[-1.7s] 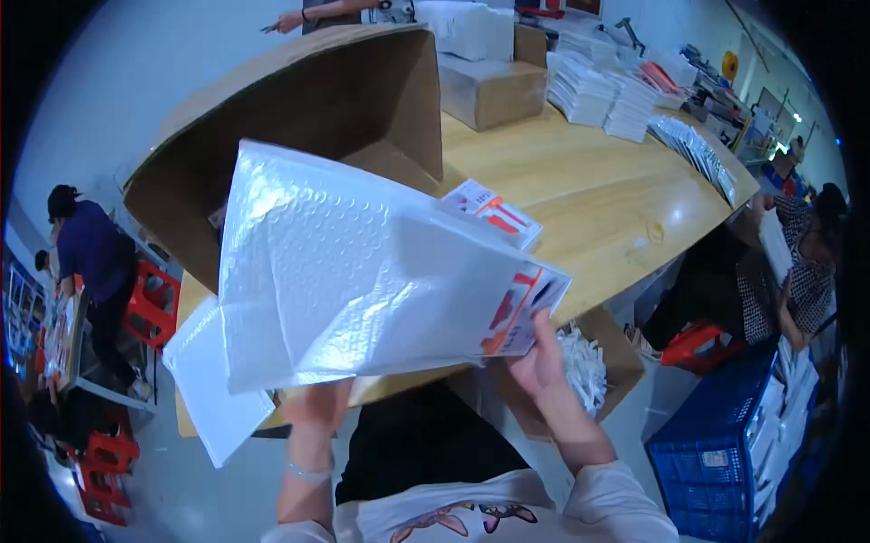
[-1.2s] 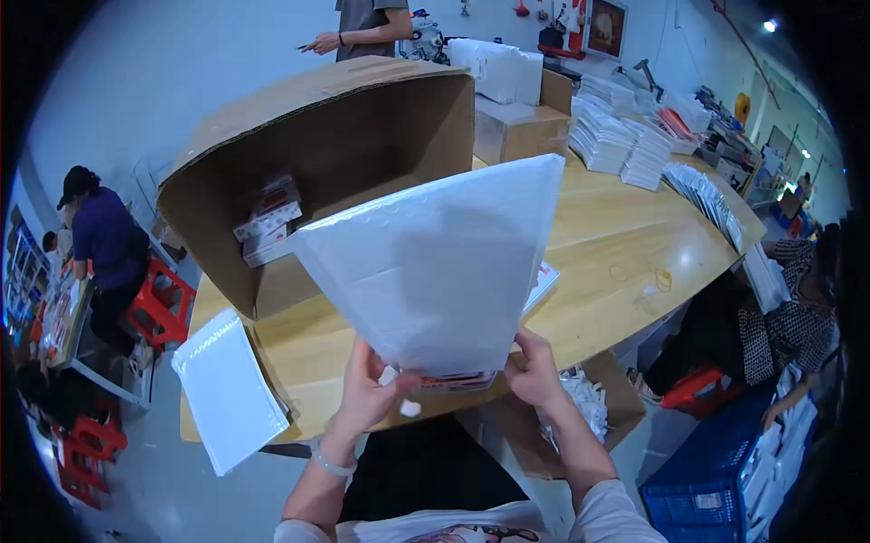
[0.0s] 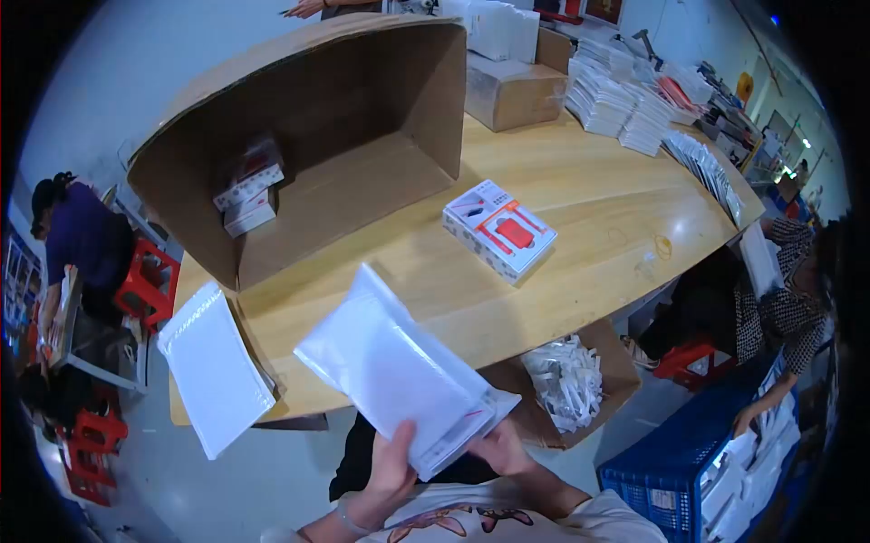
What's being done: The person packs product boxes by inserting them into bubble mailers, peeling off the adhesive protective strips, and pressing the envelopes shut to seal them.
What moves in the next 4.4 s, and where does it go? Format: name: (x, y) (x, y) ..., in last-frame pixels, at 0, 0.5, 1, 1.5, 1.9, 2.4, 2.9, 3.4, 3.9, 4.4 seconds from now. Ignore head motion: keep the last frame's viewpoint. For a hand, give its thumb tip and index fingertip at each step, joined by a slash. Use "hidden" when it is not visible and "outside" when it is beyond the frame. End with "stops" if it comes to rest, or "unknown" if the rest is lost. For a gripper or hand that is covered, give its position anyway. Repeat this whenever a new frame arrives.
white and orange product box: (459, 434) (490, 445) (535, 457) (459, 438) hidden hidden hidden hidden hidden hidden
white bubble mailer: (401, 369) (408, 385) (517, 449) (458, 430) (451, 449) (497, 438) (478, 416) (474, 428) (472, 431) (767, 438)
left hand: (415, 429)/(409, 399) (474, 481)/(488, 472) (514, 485)/(511, 421) (432, 419)/(451, 418) (427, 421)/(443, 416) (460, 417)/(452, 403) (430, 394)/(426, 393) (425, 397)/(425, 393) (412, 414)/(419, 403) (314, 401)/(299, 367)
right hand: (472, 432)/(464, 406) (478, 418)/(476, 401) (549, 432)/(533, 417) (476, 458)/(481, 433) (481, 462)/(486, 452) (460, 401)/(457, 386) (590, 364)/(593, 359) (530, 392)/(524, 388) (514, 402)/(511, 394) (748, 469)/(748, 469)

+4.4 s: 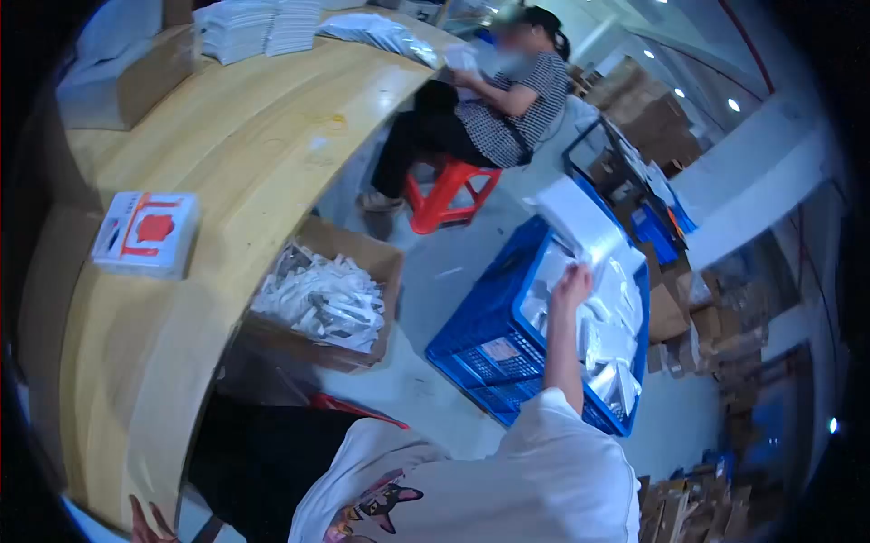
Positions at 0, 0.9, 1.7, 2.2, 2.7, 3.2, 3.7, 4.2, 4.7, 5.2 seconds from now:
white and orange product box: (145, 233) (138, 280) (184, 291) (231, 314) (216, 227) (189, 283) (205, 323) (189, 358) (171, 369) (184, 357)
white bubble mailer: hidden hidden (125, 457) (103, 440) (119, 435) (136, 435) (156, 463) (182, 474) (171, 487) (189, 498)
right hand: (580, 256)/(579, 256) (185, 376)/(138, 298) (134, 247)/(148, 240) (190, 255)/(202, 265) (265, 176)/(254, 156) (232, 216)/(227, 201) (197, 252)/(199, 240) (170, 286)/(178, 288) (151, 305)/(161, 315) (143, 305)/(161, 303)

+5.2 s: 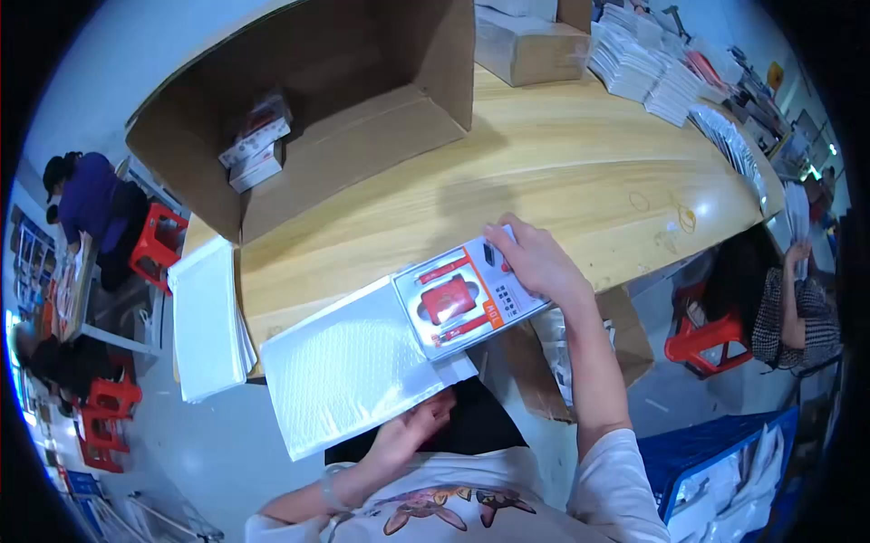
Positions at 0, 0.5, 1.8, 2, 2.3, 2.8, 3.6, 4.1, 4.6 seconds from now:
white and orange product box: (472, 292) (511, 292) (482, 288) (476, 283) (471, 279) (466, 277) (463, 257) (439, 288) (437, 300)
white bubble mailer: (353, 367) (340, 294) (342, 325) (341, 325) (340, 324) (337, 322) (315, 117) (390, 143) (408, 179)
left hand: (446, 424)/(453, 399) (431, 332)/(461, 310) (410, 317)/(407, 309) (415, 319)/(407, 312) (425, 353)/(408, 345) (430, 324)/(428, 311) (356, 256)/(317, 225) (398, 281)/(389, 246) (379, 288)/(381, 266)
right hand: (493, 234)/(500, 245) (571, 240)/(563, 233) (511, 219)/(503, 235) (504, 216)/(498, 231) (496, 216)/(496, 231) (484, 218)/(493, 232) (528, 253)/(500, 219) (498, 279)/(507, 224) (506, 282)/(500, 266)

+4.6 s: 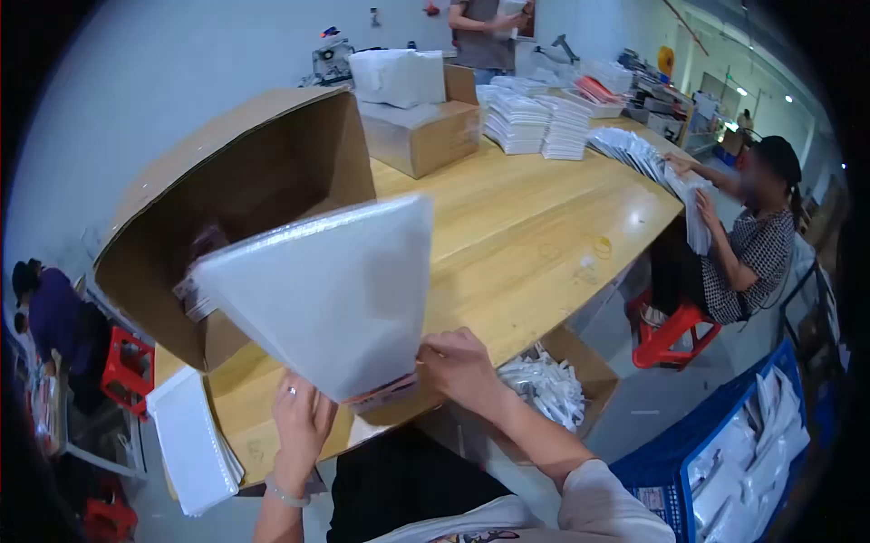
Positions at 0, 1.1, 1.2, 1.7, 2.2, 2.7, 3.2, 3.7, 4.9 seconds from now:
white and orange product box: (381, 394) (460, 500) (450, 495) (427, 500) (431, 491) (390, 457) (394, 474) (467, 443) hidden
white bubble mailer: (333, 299) (407, 509) (410, 507) (370, 517) (406, 500) (375, 458) (393, 474) (412, 464) (347, 338)
left hand: (330, 394)/(327, 376) (441, 534)/(432, 482) (437, 530)/(423, 483) (431, 527)/(418, 493) (405, 494)/(410, 470) (334, 456)/(353, 458) (369, 450)/(390, 449) (326, 504)/(305, 464) (267, 383)/(238, 297)
right hand: (436, 364)/(427, 353) (486, 498)/(452, 470) (476, 491)/(453, 467) (446, 493)/(442, 487) (438, 476)/(439, 463) (442, 467)/(432, 458) (412, 490)/(394, 461) (452, 474)/(437, 410) (419, 366)/(420, 323)

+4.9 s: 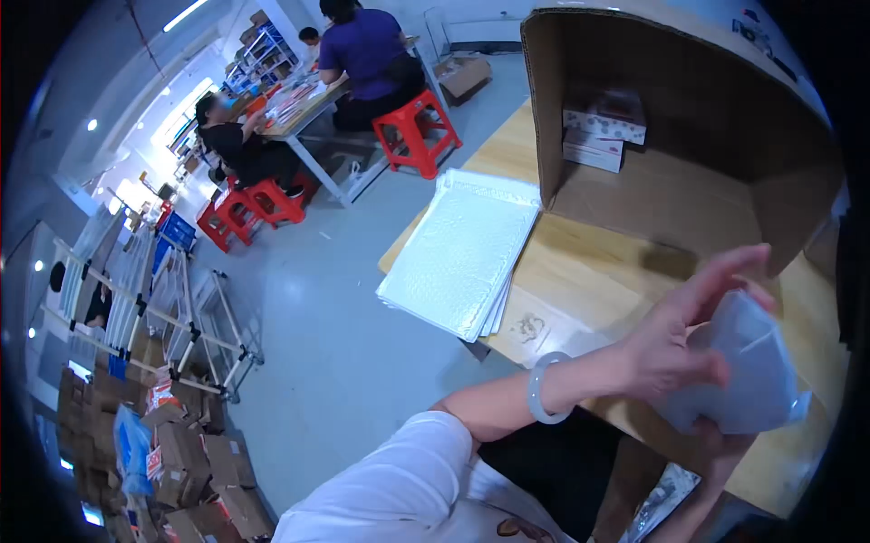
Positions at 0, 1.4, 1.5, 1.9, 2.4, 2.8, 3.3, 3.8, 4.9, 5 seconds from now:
white bubble mailer: (734, 369) (627, 432) (624, 428) (632, 406) (669, 415) (662, 398) (642, 371) (649, 379) (614, 444) (616, 448)
left hand: (736, 394)/(762, 260) (574, 517)/(609, 426) (572, 518)/(612, 435) (593, 487)/(630, 454) (617, 450)/(624, 425) (584, 461)/(572, 465) (573, 461)/(563, 465) (623, 452)/(653, 422) (553, 466)/(574, 425) (558, 465)/(582, 422)
right hand: (706, 425)/(740, 396) (577, 525)/(641, 483) (586, 518)/(647, 483) (596, 494)/(610, 476) (632, 488)/(642, 480) (619, 454)/(643, 438) (617, 445)/(643, 426) (620, 474)/(620, 486) (535, 531)/(543, 521) (589, 530)/(622, 513)

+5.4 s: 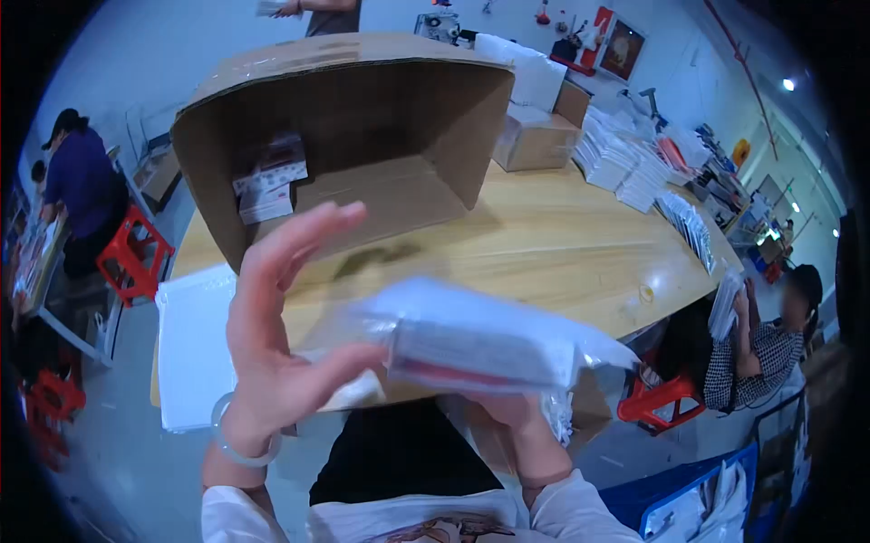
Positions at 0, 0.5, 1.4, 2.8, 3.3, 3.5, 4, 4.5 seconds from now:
white and orange product box: (476, 360) (440, 314) (502, 484) (453, 436) hidden hidden hidden hidden
white bubble mailer: (483, 339) (436, 333) (500, 481) (465, 440) (475, 440) (478, 442) (420, 456) (423, 468)
left hand: (409, 355)/(381, 238) (378, 310)/(385, 286) (454, 472)/(473, 441) (437, 422)/(437, 430) (433, 472)/(437, 444) (422, 481)/(421, 460) (360, 469)/(350, 453) (365, 475)/(358, 451)
right hand: (449, 382)/(486, 310) (485, 317)/(506, 251) (543, 472)/(534, 460) (462, 466)/(460, 443) (502, 453)/(505, 439) (519, 439)/(525, 433) (485, 463)/(492, 459) (490, 442)/(497, 451)

